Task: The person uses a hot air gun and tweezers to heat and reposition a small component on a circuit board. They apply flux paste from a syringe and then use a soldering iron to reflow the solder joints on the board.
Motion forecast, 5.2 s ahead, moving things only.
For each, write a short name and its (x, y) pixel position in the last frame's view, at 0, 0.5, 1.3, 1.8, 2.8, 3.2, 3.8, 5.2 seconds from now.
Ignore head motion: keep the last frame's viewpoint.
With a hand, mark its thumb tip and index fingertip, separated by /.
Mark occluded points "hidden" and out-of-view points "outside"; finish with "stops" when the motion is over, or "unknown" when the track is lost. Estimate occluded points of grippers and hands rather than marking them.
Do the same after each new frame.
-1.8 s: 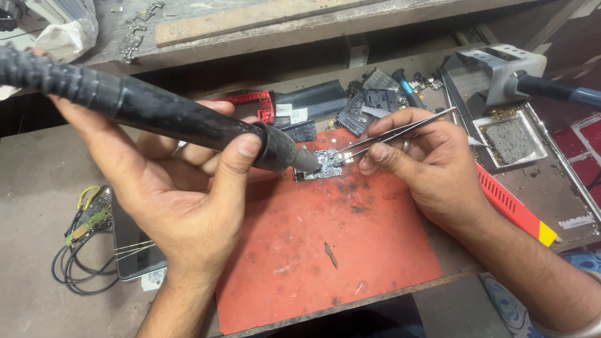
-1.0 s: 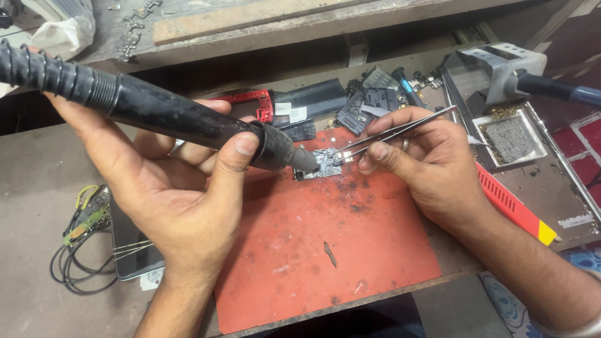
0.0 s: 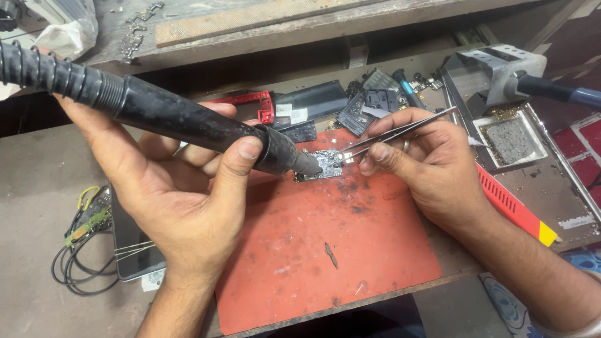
black hot air gun: (176, 115) (167, 112) (162, 110) (168, 116) (171, 116) (169, 114) (174, 116) (179, 117)
left hand: (242, 139)/(68, 97) (235, 136)/(57, 98) (233, 130)/(53, 92) (238, 134)/(68, 85) (241, 136)/(74, 77) (242, 133)/(72, 73) (248, 136)/(75, 80) (251, 138)/(81, 75)

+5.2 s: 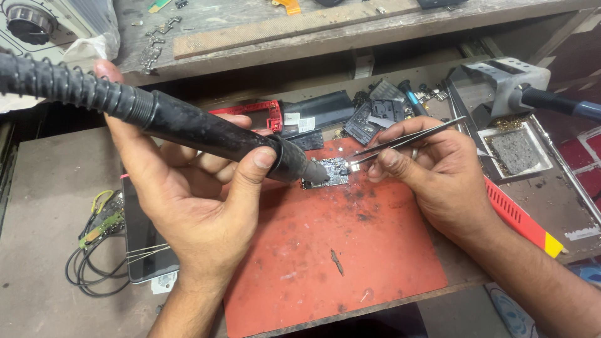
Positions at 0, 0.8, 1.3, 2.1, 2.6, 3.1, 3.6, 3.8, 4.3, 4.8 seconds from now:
left hand: (263, 149)/(107, 89) (258, 146)/(100, 94) (262, 145)/(91, 85) (260, 144)/(87, 89) (273, 148)/(107, 87) (264, 144)/(99, 91) (260, 144)/(95, 88) (265, 146)/(105, 86) (254, 138)/(88, 85) (257, 141)/(83, 84)

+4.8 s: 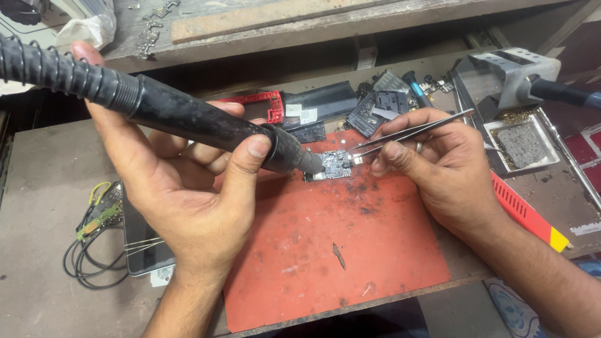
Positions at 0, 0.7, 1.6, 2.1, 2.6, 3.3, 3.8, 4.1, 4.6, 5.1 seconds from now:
left hand: (258, 131)/(78, 70) (261, 134)/(86, 72) (263, 138)/(92, 76) (264, 142)/(100, 84) (257, 138)/(87, 82) (257, 135)/(82, 78) (253, 136)/(87, 84) (256, 137)/(88, 83) (257, 137)/(86, 80) (262, 143)/(100, 85)

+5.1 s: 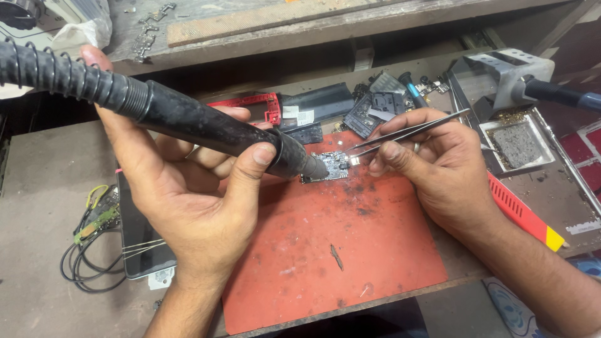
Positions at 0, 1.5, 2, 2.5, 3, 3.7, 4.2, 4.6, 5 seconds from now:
metal tweezers: (408, 132) (409, 133) (409, 133) (409, 133) (408, 133) (404, 134) (394, 149) stops
left hand: (261, 141)/(97, 83) (252, 138)/(86, 85) (250, 141)/(94, 91) (257, 136)/(85, 81) (257, 140)/(97, 84) (264, 142)/(101, 84) (253, 140)/(90, 87) (253, 136)/(82, 79) (250, 132)/(82, 82)
right hand: (388, 146)/(384, 131) (389, 146)/(387, 131) (390, 146)/(386, 130) (389, 145)/(388, 130) (387, 146)/(384, 131) (384, 148)/(381, 132) (370, 168)/(370, 149) stops

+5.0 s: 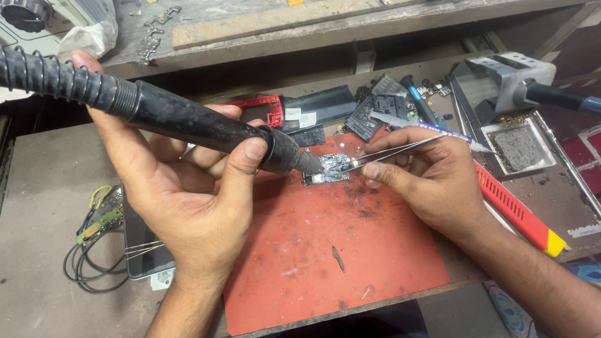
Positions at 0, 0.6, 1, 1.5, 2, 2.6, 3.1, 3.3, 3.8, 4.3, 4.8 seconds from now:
black hot air gun: (184, 120) (181, 119) (182, 119) (182, 118) (182, 118) (177, 119) (163, 119) (163, 119) (168, 118) stops
metal tweezers: (391, 152) (390, 151) (390, 151) (396, 147) (421, 128) (432, 125) (456, 113) (436, 113) (438, 106) (427, 110) (425, 89)
left hand: (251, 134)/(85, 84) (251, 136)/(85, 83) (252, 134)/(86, 80) (251, 138)/(90, 86) (250, 137)/(87, 86) (250, 139)/(81, 94) (236, 134)/(56, 108) (238, 124)/(45, 99) (244, 126)/(54, 101) (246, 122)/(56, 99) (245, 126)/(49, 98)
right hand: (371, 171)/(367, 151) (369, 169)/(368, 152) (371, 168)/(367, 151) (374, 164)/(371, 148) (395, 139)/(397, 122) (399, 135)/(402, 119) (425, 123)/(429, 104) (413, 122)/(419, 81) (447, 110)/(451, 93) (445, 118)/(438, 114) (448, 101)/(440, 65)

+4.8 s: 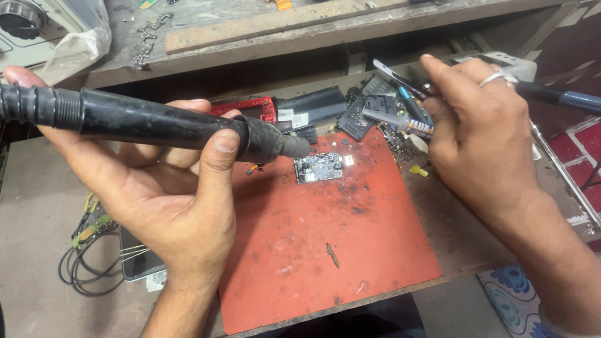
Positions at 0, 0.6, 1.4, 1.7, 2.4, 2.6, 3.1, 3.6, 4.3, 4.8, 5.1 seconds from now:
black hot air gun: (153, 124) (147, 123) (132, 124) (134, 124) (138, 123) (140, 123) (142, 123) (148, 122) (157, 118) stops
metal tweezers: (413, 88) (416, 100) (369, 137) (368, 138) (422, 104) (424, 106) (451, 107) (403, 106) (382, 123) (389, 120) (380, 124)
left hand: (229, 129)/(30, 105) (220, 130)/(30, 108) (208, 127)/(11, 111) (212, 127)/(10, 105) (213, 128)/(19, 109) (216, 125)/(15, 101) (217, 130)/(23, 105) (219, 134)/(35, 106) (229, 135)/(57, 104) (231, 130)/(53, 93) (227, 135)/(57, 101)
right hand: (436, 100)/(426, 65) (389, 122)/(391, 102) (355, 151)/(356, 136) (356, 151)/(357, 136) (401, 114)/(407, 98) (405, 112)/(410, 104) (421, 102)/(429, 107) (392, 115)/(401, 87) (373, 136)/(377, 118) (374, 131)/(380, 111) (367, 138)/(373, 117)

